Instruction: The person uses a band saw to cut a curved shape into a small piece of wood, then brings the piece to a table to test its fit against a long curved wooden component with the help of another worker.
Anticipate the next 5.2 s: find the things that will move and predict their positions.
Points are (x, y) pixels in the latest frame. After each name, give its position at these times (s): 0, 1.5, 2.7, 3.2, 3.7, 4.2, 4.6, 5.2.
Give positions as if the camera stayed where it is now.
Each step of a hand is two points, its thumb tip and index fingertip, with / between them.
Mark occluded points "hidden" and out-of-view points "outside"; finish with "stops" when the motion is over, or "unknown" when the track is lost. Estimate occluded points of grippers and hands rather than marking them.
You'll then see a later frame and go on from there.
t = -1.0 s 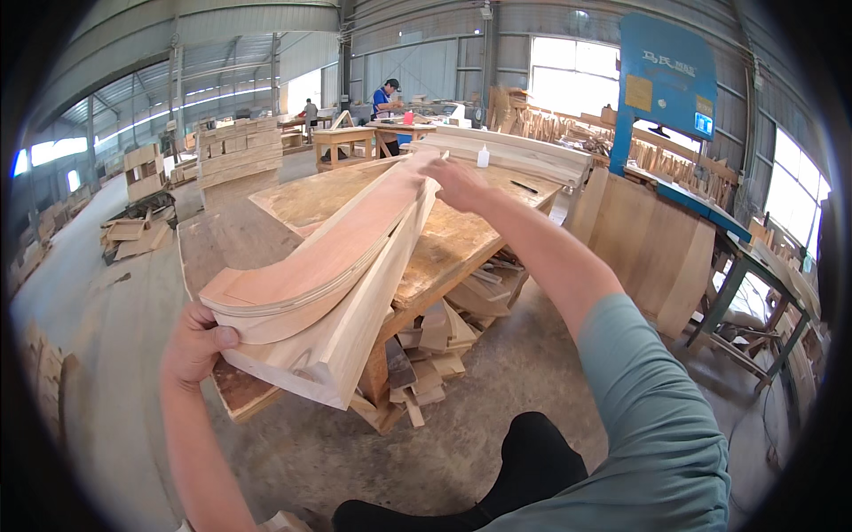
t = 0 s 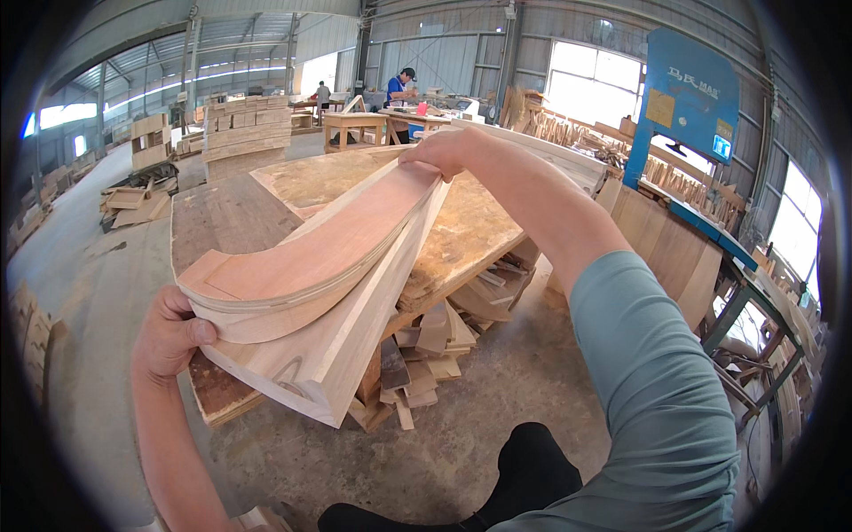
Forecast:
small curved wood block: (260, 325) (273, 313) (268, 325) (266, 327) (266, 328) (264, 328) (267, 326) (273, 324)
left hand: (213, 337)/(227, 304) (224, 322)/(235, 301) (221, 346)/(240, 314) (221, 347)/(239, 316) (219, 351)/(240, 317) (218, 348)/(238, 315) (220, 346)/(239, 315) (225, 340)/(240, 312)

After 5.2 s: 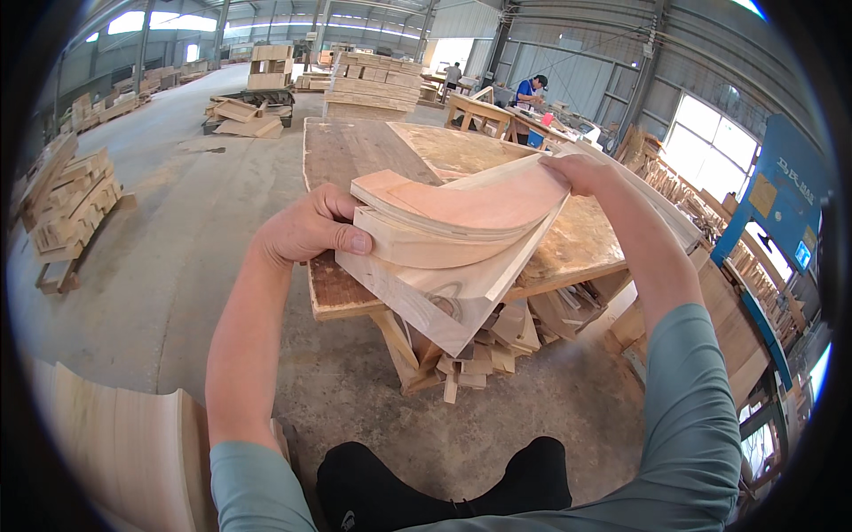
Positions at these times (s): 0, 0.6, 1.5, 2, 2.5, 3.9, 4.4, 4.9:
long curved plywood template: (473, 206) (464, 206) (480, 206) (466, 206) (468, 197) (459, 184) stops
small curved wood block: (417, 250) (393, 251) (395, 249) (410, 246) (413, 237) (409, 239) (417, 236) (404, 237)
left hand: (368, 247)/(386, 230) (354, 253)/(372, 231) (352, 248)/(367, 229) (358, 244)/(381, 226) (360, 227)/(380, 216) (366, 229)/(380, 214) (373, 231)/(382, 220) (359, 232)/(372, 220)
right hand: (576, 191)/(541, 160) (567, 216)/(576, 186) (568, 211)/(571, 200) (545, 237)/(493, 179) (548, 221)/(495, 179) (540, 210)/(488, 168) stops

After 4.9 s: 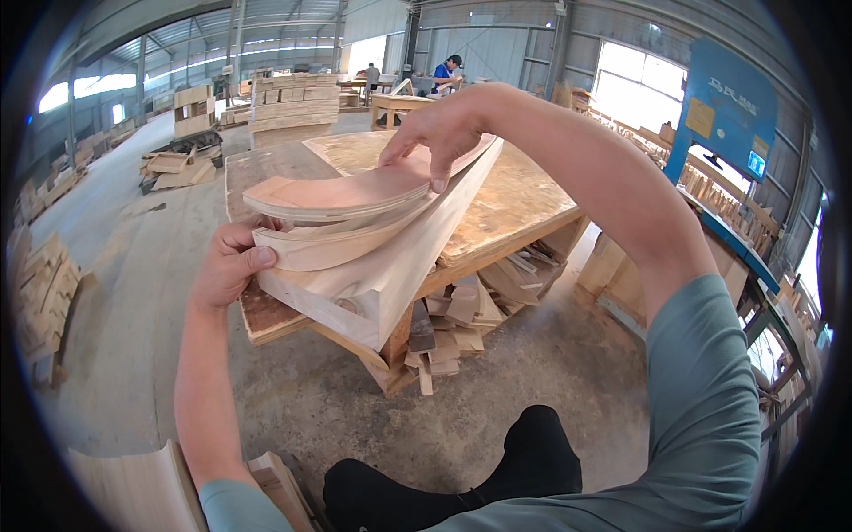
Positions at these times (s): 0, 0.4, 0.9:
small curved wood block: (314, 251) (334, 248) (329, 248)
left hand: (271, 258)/(284, 244) (299, 256)/(306, 247) (288, 249)/(305, 241)

